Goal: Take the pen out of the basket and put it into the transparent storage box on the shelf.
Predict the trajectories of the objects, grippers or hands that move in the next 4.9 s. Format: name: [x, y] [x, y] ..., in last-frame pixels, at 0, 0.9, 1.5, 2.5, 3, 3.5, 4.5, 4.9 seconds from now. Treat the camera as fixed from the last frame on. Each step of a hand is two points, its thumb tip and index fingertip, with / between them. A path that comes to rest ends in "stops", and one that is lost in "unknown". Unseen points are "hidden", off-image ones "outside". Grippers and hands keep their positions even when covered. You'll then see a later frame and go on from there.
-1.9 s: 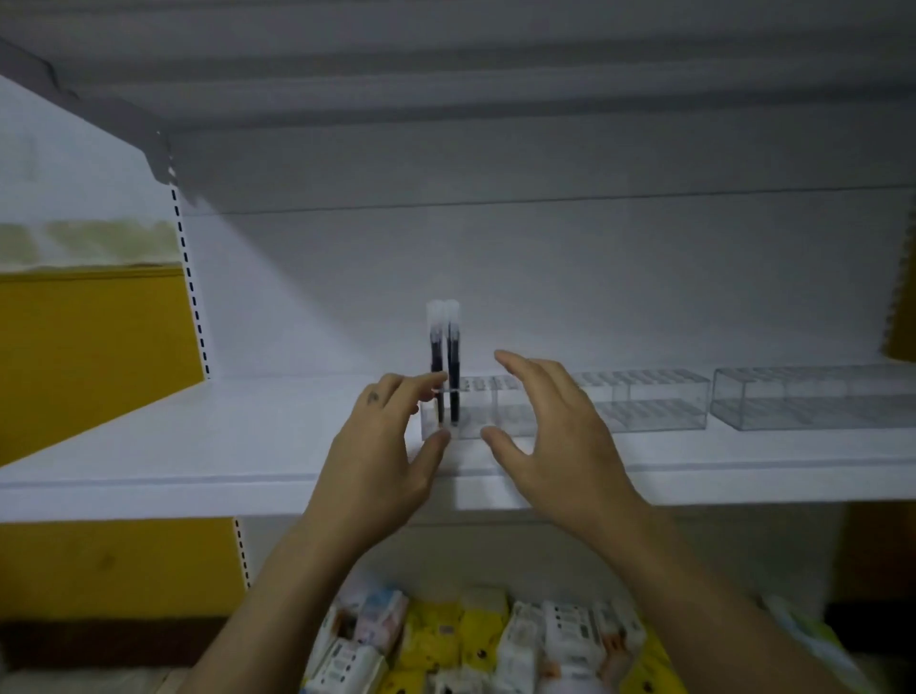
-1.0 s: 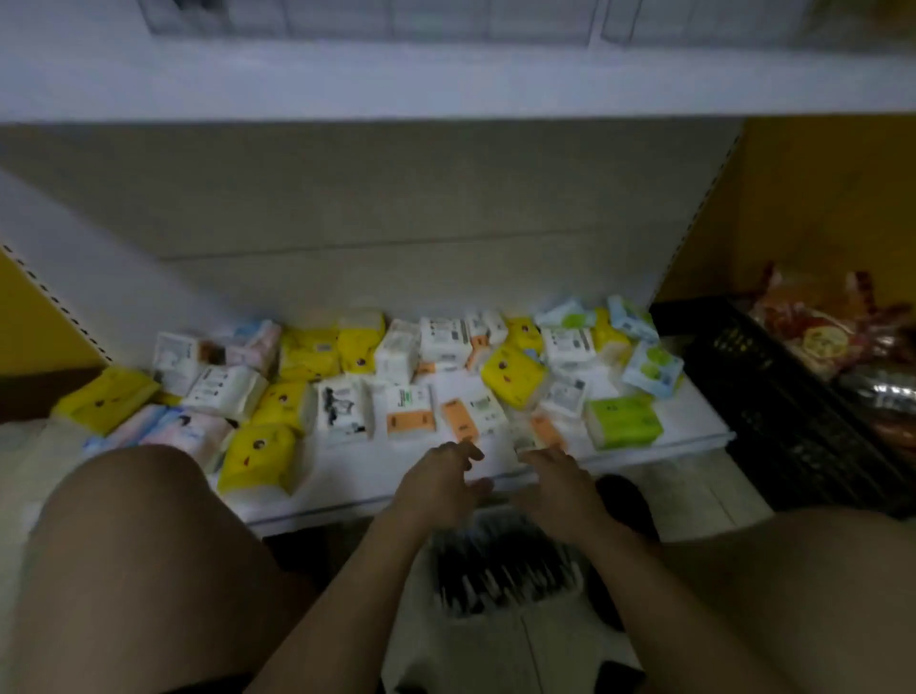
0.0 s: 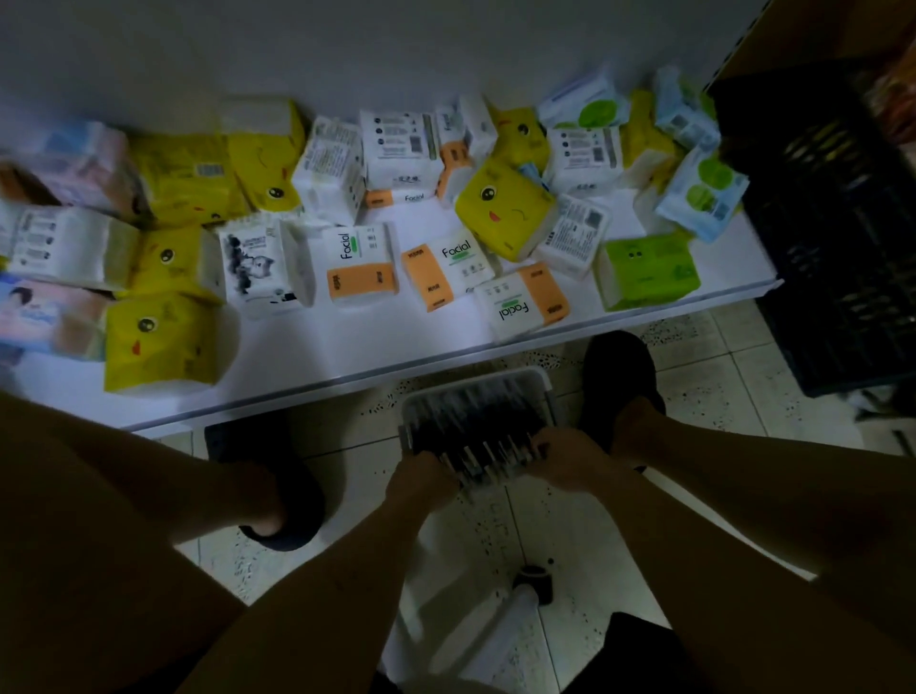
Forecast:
black pen with clear cap: hidden hidden hidden [426, 433] [428, 387] [368, 242] hidden hidden
black pen with clear cap: hidden hidden hidden [503, 431] [490, 413] [475, 290] hidden hidden
left hand: [451, 478]/[441, 476] [483, 483]/[474, 495] [467, 479]/[453, 487] [428, 433]/[438, 445] [417, 402]/[441, 400] [382, 262]/[387, 257] unknown
right hand: [521, 466]/[538, 470] [514, 460]/[517, 482] [510, 473]/[507, 465] [514, 428]/[516, 462] [521, 444]/[505, 454] [479, 302]/[438, 316] unknown

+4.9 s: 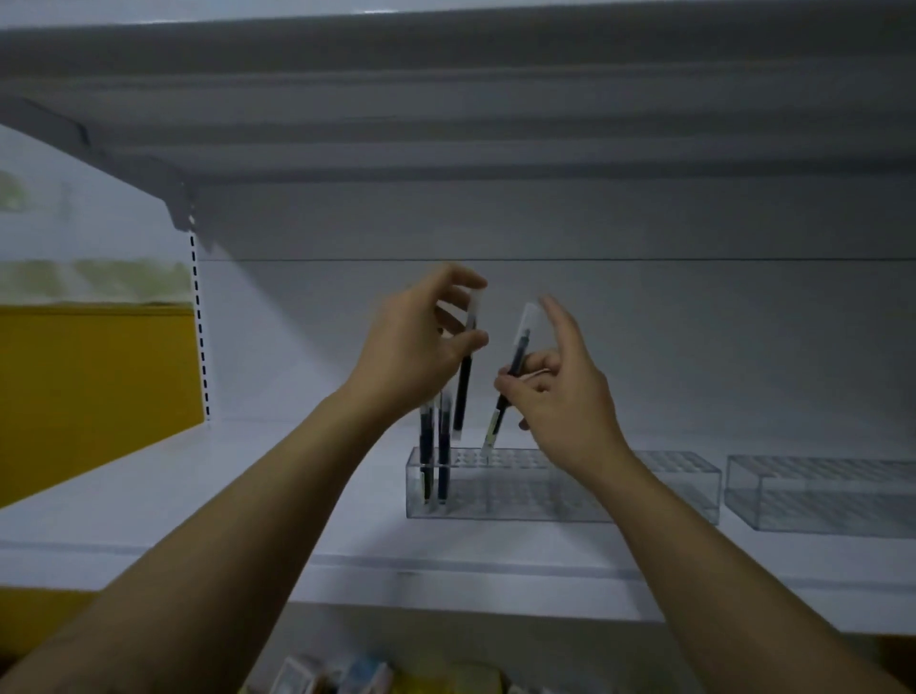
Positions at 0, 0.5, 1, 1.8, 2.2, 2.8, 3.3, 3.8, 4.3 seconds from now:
black pen with clear cap: [465, 366] [464, 386] [469, 383] [462, 419] [461, 418] [463, 436] [463, 436] [463, 436] hidden
black pen with clear cap: [511, 379] [497, 383] [490, 412] [477, 427] [478, 424] [479, 433] [479, 433] [479, 433] hidden
left hand: [489, 327]/[487, 279] [481, 356]/[472, 315] [483, 335]/[483, 317] [477, 365]/[471, 356] [474, 363]/[468, 357] [477, 377]/[470, 339] [572, 594]/[562, 542] outside outside
right hand: [495, 372]/[542, 289] [503, 345]/[514, 313] [494, 380]/[487, 353] [472, 408]/[465, 362] [482, 411]/[470, 362] [484, 427]/[488, 353] [583, 616]/[583, 529] outside outside

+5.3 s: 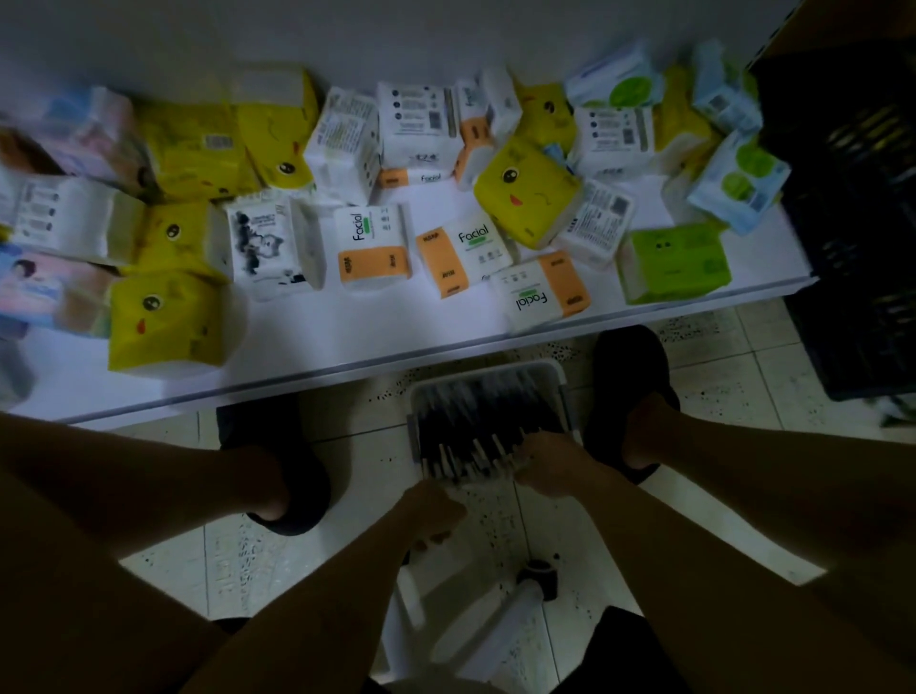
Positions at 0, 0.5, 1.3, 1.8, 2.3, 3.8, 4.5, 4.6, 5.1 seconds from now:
black pen with clear cap: hidden hidden [439, 461] [453, 440] [428, 384] hidden hidden hidden hidden
black pen with clear cap: hidden hidden [490, 453] [498, 445] [499, 419] hidden hidden hidden hidden
left hand: [459, 507]/[451, 514] [471, 484]/[469, 487] [445, 477]/[454, 494] [447, 477]/[453, 456] [410, 427]/[432, 441] unknown
right hand: [514, 469]/[530, 480] [489, 494]/[485, 482] [483, 483]/[493, 488] [505, 473]/[509, 486] [541, 472]/[525, 485] unknown

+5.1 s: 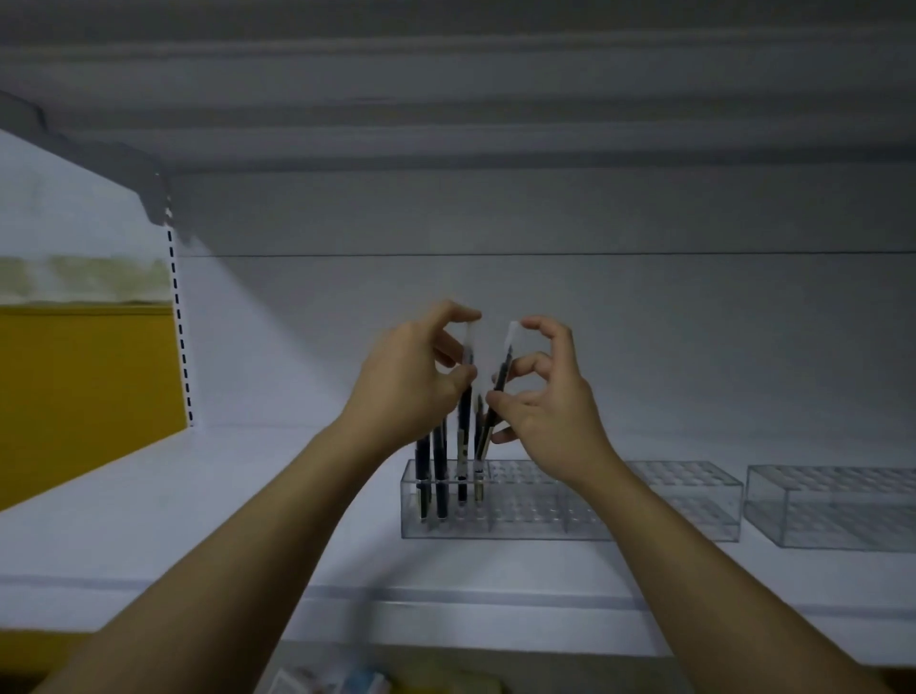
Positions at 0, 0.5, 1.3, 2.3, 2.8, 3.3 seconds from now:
black pen with clear cap: [465, 392] [461, 392] [457, 397] [460, 445] stops
black pen with clear cap: [498, 391] [482, 438] [482, 445] stops
left hand: [478, 363]/[479, 311] [472, 360]/[472, 310] [457, 339]/[462, 312] [469, 419]/[471, 369] outside/[618, 665] outside
right hand: [484, 390]/[513, 318] [475, 430]/[483, 364] [471, 400]/[479, 377] [502, 448]/[513, 372] outside/[666, 623] outside

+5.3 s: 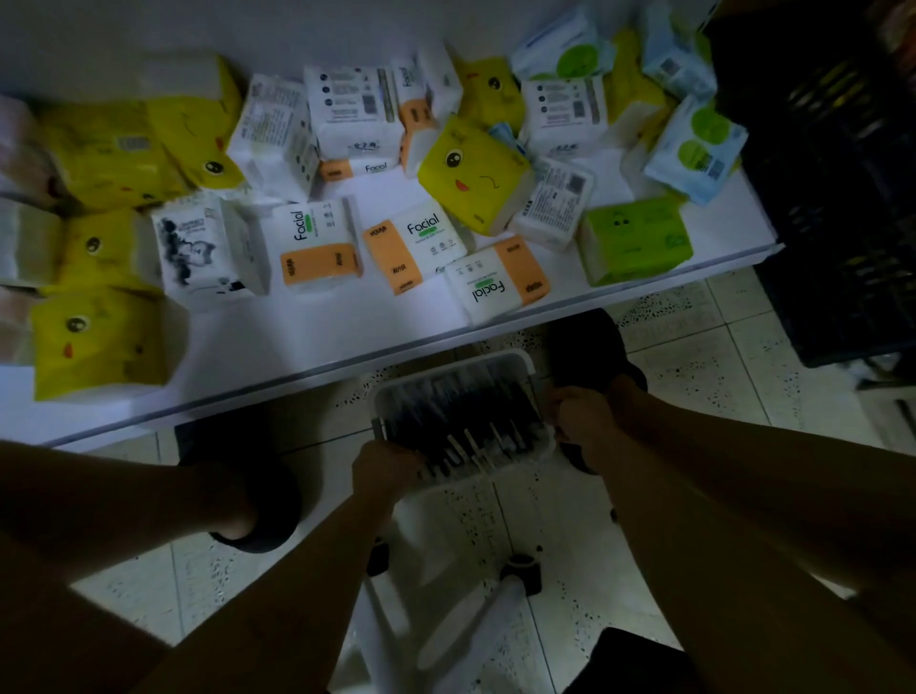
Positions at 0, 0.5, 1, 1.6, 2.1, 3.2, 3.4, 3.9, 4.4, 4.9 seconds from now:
black pen with clear cap: hidden hidden [427, 443] [443, 400] [429, 323] hidden hidden hidden hidden hidden
black pen with clear cap: hidden hidden [533, 413] [545, 387] [505, 325] hidden hidden hidden hidden hidden
right hand: [556, 413]/[547, 403] [532, 447]/[531, 442] [527, 439]/[534, 441] [532, 462]/[527, 455] [494, 390]/[477, 387] unknown

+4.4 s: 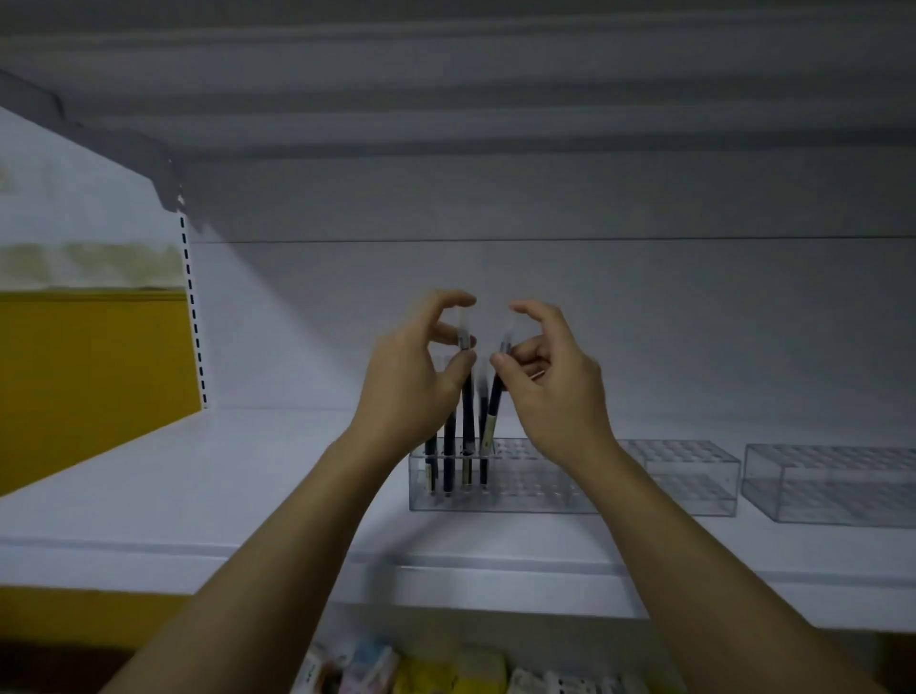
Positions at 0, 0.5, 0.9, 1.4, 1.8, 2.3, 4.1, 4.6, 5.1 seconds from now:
black pen with clear cap: [467, 378] [467, 415] [463, 427] [463, 427] [463, 427] [463, 427] hidden hidden hidden
black pen with clear cap: [497, 385] [484, 423] [480, 427] [480, 427] [480, 427] [480, 427] hidden hidden hidden
left hand: [474, 350]/[473, 299] [477, 379]/[483, 337] [473, 396]/[473, 345] [479, 506]/[473, 440] outside/[568, 665] outside unknown
right hand: [494, 349]/[506, 303] [485, 413]/[482, 346] [487, 423]/[496, 339] [540, 520]/[549, 426] outside/[621, 650] outside outside outside outside

